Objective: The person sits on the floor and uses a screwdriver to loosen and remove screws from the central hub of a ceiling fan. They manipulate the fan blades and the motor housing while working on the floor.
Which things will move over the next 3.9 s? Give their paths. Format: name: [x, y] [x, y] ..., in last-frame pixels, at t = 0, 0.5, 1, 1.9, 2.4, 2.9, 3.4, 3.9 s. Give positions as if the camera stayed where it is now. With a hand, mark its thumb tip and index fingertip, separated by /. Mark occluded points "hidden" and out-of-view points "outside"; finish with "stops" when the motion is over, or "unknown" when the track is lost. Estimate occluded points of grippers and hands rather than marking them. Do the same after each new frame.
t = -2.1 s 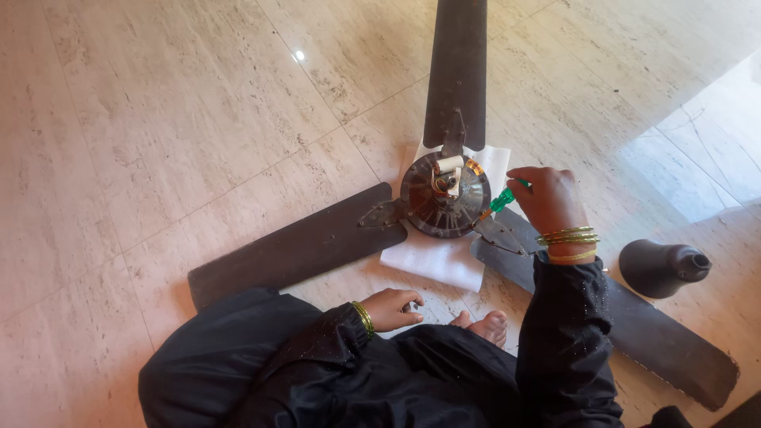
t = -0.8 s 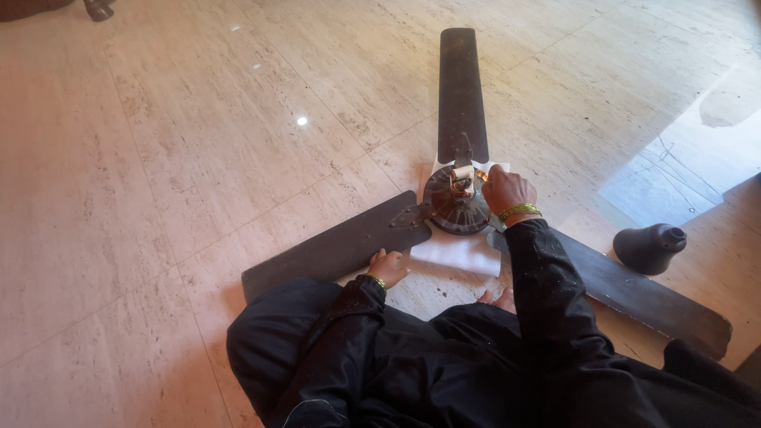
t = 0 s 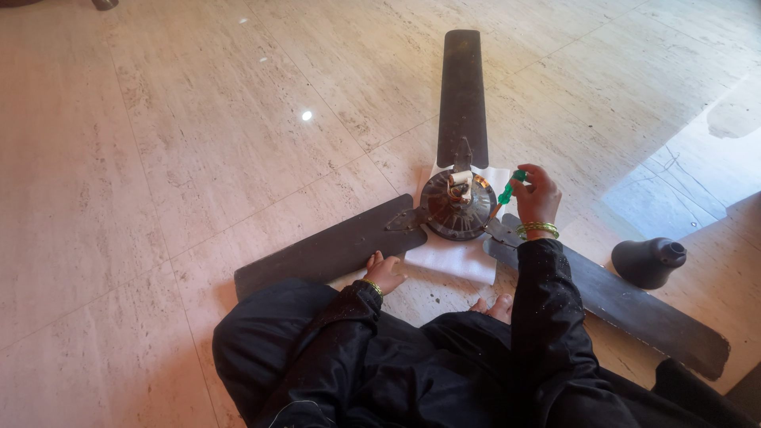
right hand: [512, 178]/[520, 164] [520, 172]/[526, 156] [516, 168]/[527, 162] [526, 167]/[528, 159] [517, 170]/[522, 160] [509, 171]/[519, 165] [510, 171]/[521, 164] [518, 165]/[520, 157]

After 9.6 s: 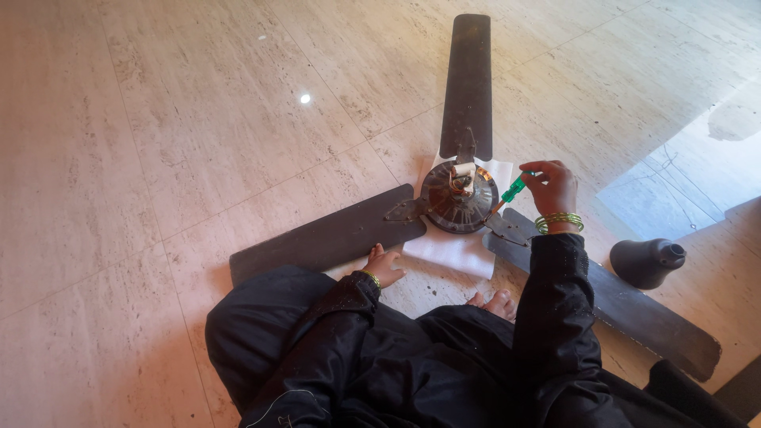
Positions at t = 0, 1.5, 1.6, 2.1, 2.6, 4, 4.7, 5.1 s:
left hand: [405, 272]/[396, 253] [404, 271]/[395, 253] [404, 272]/[394, 254] [404, 271]/[394, 253] [403, 272]/[394, 255] [396, 252]/[392, 241] [391, 245]/[387, 236] [392, 246]/[388, 237]

